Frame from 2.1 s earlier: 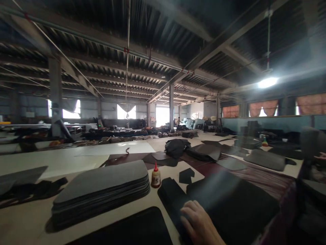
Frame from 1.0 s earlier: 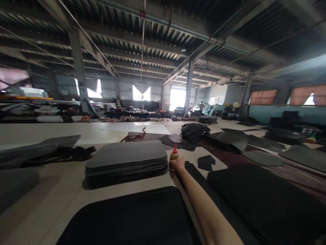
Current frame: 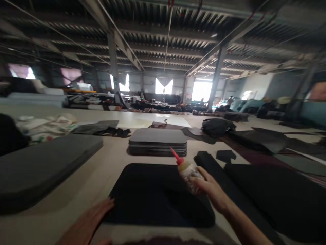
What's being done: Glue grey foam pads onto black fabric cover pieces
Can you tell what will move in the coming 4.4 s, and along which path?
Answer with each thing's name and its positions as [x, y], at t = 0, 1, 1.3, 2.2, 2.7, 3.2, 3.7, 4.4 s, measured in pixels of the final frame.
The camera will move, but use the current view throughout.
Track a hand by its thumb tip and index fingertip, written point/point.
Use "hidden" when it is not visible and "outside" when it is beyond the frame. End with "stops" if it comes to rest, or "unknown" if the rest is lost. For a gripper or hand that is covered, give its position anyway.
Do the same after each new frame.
glue bottle with red nozzle: [190, 174] [180, 197] [157, 203] [126, 203] [118, 203] [126, 200] [150, 199] [198, 198]
right hand: [193, 176]/[190, 171] [187, 190]/[186, 188] [162, 194]/[165, 190] [133, 199]/[136, 191] [124, 196]/[128, 191] [133, 193]/[136, 189] [157, 193]/[158, 188] [201, 194]/[200, 189]

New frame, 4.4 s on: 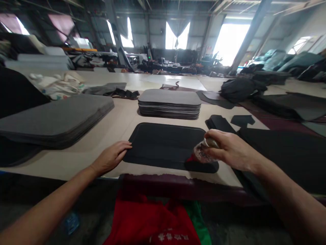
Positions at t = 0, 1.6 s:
glue bottle with red nozzle: [205, 150] [271, 161]
right hand: [208, 149]/[208, 145] [281, 158]/[277, 158]

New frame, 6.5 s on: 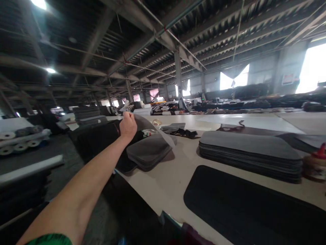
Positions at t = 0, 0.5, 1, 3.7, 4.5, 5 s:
grey foam pad: [151, 131] [151, 120] [142, 155] [238, 199] [238, 203] [239, 205]
left hand: [132, 115]/[132, 114] [131, 53]/[127, 56] [134, 77]/[130, 77] [189, 171]/[186, 175] [198, 172]/[192, 177] [200, 174]/[193, 178]

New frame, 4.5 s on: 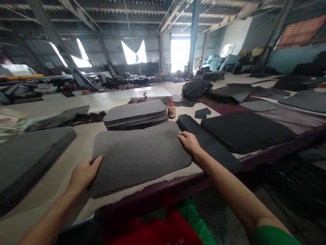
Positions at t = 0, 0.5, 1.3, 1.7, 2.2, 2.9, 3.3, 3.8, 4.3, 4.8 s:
grey foam pad: [141, 157] [142, 157] [143, 158] [143, 160] [144, 160] [149, 156] [152, 158] [154, 158] [152, 158] [150, 158]
left hand: [103, 156]/[100, 165] [106, 157]/[103, 164] [108, 158]/[103, 166] [107, 159]/[103, 167] [107, 159]/[104, 166] [105, 158]/[105, 164] [108, 161]/[108, 165] [110, 164]/[106, 163] [109, 164]/[115, 164] [127, 157]/[126, 151]
right hand: [179, 136]/[179, 138] [180, 137]/[179, 139] [179, 139]/[180, 140] [179, 140]/[181, 140] [180, 140]/[182, 140] [180, 140]/[182, 143] stops

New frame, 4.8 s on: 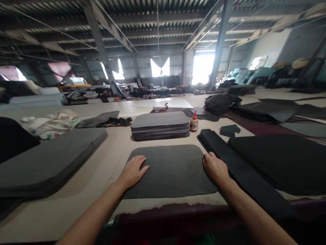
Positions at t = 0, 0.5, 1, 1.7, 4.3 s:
grey foam pad: [169, 171] [165, 172] [166, 172] [166, 172] [197, 162]
right hand: [204, 157]/[206, 161] [173, 157]/[174, 150] [169, 155]/[174, 147] [160, 158]/[163, 149] unknown

